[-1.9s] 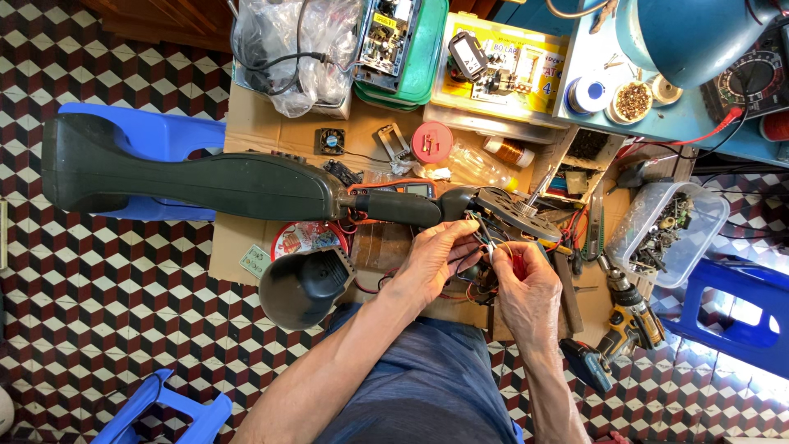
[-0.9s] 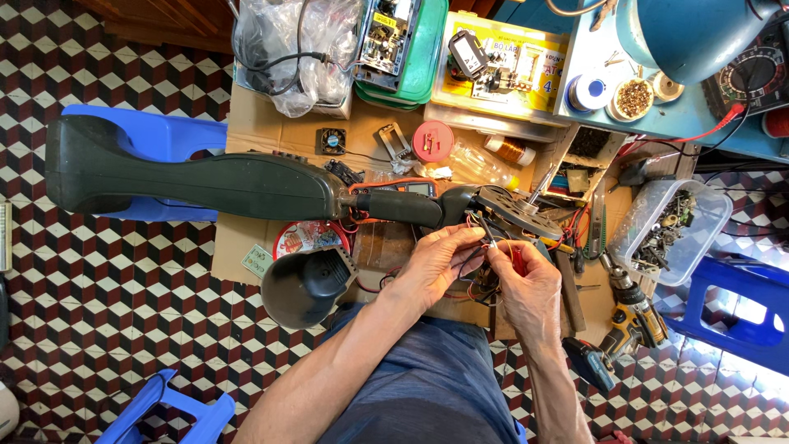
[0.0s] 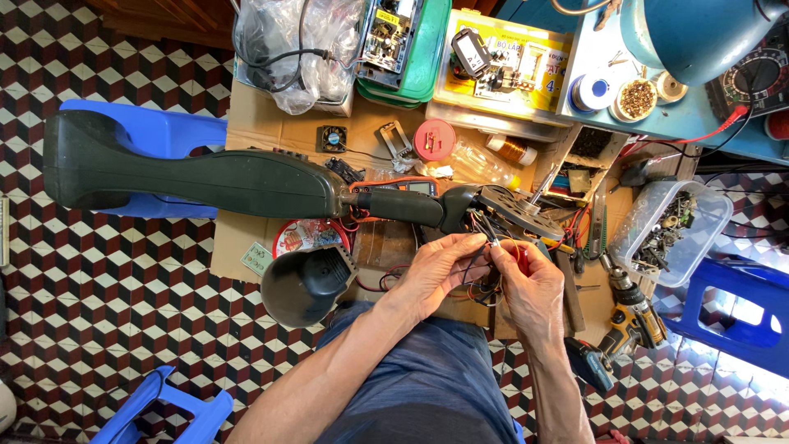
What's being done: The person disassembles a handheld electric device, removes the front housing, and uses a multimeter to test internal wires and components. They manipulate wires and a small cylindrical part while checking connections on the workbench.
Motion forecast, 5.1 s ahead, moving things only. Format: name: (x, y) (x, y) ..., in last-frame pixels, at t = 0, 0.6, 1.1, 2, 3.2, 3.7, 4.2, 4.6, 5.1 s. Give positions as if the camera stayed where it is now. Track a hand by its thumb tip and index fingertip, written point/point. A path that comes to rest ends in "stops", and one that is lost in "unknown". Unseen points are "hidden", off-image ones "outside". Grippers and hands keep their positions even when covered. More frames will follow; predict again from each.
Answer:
left hand: (473, 238)/(480, 240) (469, 232)/(475, 235) (466, 228)/(472, 232) (465, 223)/(472, 228) (472, 234)/(478, 234) stops

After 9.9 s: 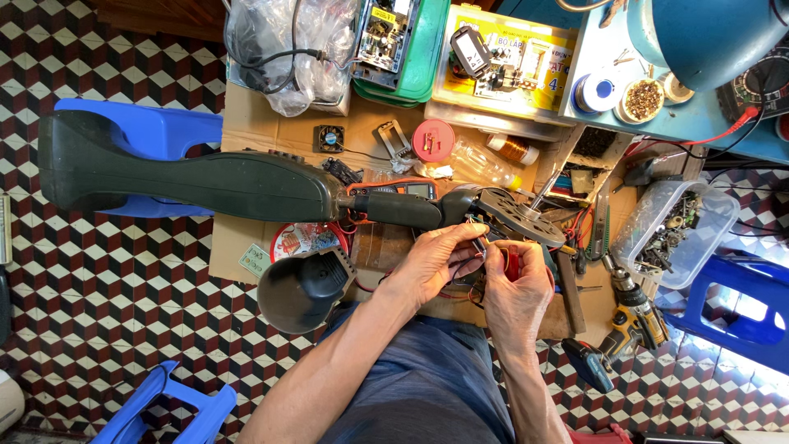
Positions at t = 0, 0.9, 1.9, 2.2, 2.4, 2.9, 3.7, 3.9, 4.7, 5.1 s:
right hand: (491, 247)/(498, 248) (496, 248)/(502, 245) (499, 247)/(505, 243) (491, 251)/(505, 240) (491, 249)/(504, 240) (491, 249)/(507, 241) (496, 255)/(513, 241) (498, 255)/(514, 241) (497, 259)/(510, 244) (490, 264)/(502, 247)

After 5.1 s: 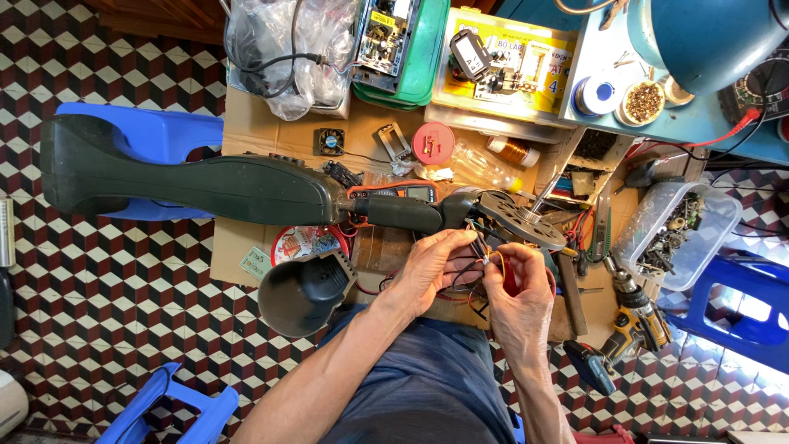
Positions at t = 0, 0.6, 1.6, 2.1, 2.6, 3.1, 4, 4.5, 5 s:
red lighter: (509, 276) (507, 280) (581, 338) (458, 332) (433, 345) (341, 327) (287, 390) (376, 388) (489, 386)
pale green note card: (255, 263) (255, 263) (255, 263) (255, 263) (227, 275) (114, 371) (70, 422) (247, 282) (277, 337)
bundle of thin colored wires: (481, 247) (479, 247) (507, 256) stops
left hand: (466, 232)/(475, 238) (471, 255)/(481, 258) (382, 244)/(384, 242) (249, 326)/(264, 318) (255, 258)/(221, 266) (134, 347)/(154, 327) (103, 394)/(124, 370) (262, 256)/(271, 254) (261, 277)/(253, 260)
right hand: (489, 265)/(502, 248) (487, 271)/(501, 253) (556, 312)/(558, 304) (432, 335)/(427, 301) (412, 345)/(411, 324) (320, 333)/(312, 313) (264, 393)/(268, 369) (377, 365)/(379, 346) (497, 369)/(496, 343)

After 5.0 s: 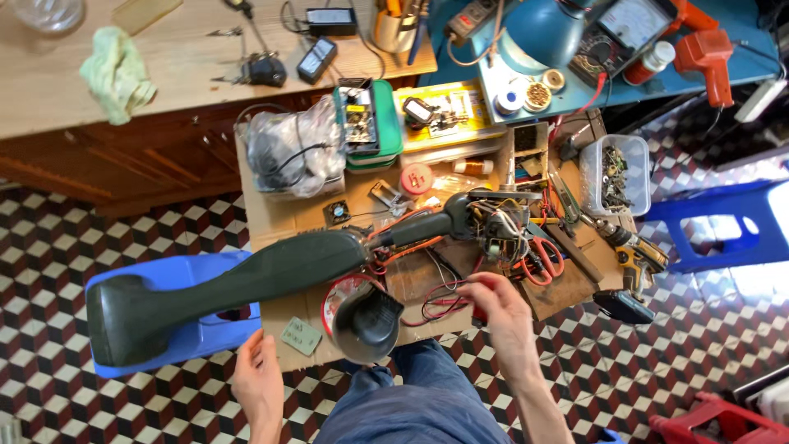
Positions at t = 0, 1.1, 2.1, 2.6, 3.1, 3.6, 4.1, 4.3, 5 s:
red lighter: (480, 310) (460, 333) (436, 262) (488, 244) (491, 234) stops
bundle of thin colored wires: (504, 222) (504, 222) (504, 222) (504, 222) (502, 203) stops
left hand: (275, 340)/(264, 334) (450, 306)/(454, 289) (356, 263)/(361, 254) (469, 213)/(467, 207) (485, 204)/(478, 201) (480, 207)/(478, 211) (479, 211)/(477, 214) (479, 211)/(477, 214) (480, 205)/(477, 207)
right hand: (476, 290)/(469, 278) (461, 321)/(449, 307) (453, 245)/(443, 242) (477, 227)/(488, 225) (481, 216)/(485, 220) (479, 221)/(477, 223) stops

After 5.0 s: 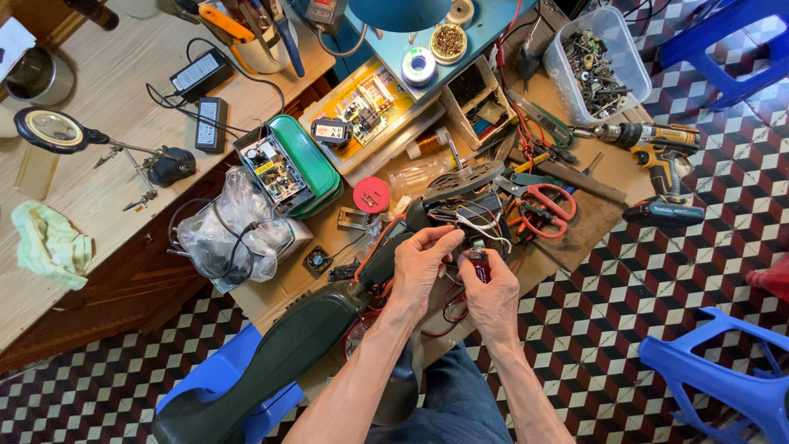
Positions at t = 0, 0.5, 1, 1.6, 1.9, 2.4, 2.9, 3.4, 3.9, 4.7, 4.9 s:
red lighter: (481, 265) (478, 265) (488, 280) (437, 263) (431, 249) (438, 251) (434, 249) (434, 252) (433, 248) (433, 238) (434, 235)
left hand: (456, 236)/(455, 232) (454, 233)/(457, 229) (457, 252)/(459, 245) (373, 268)/(377, 255) (356, 290)/(361, 277) (350, 300)/(355, 287) (348, 308)/(352, 295) stops
right hand: (462, 259)/(462, 258) (461, 260)/(461, 260) (492, 253)/(478, 253) (445, 240)/(430, 263) (436, 238)/(426, 247) (441, 242)/(433, 248) (438, 241)/(430, 246) (437, 244)/(428, 247) (438, 241)/(427, 245) (439, 229)/(428, 233) (439, 226)/(428, 230)

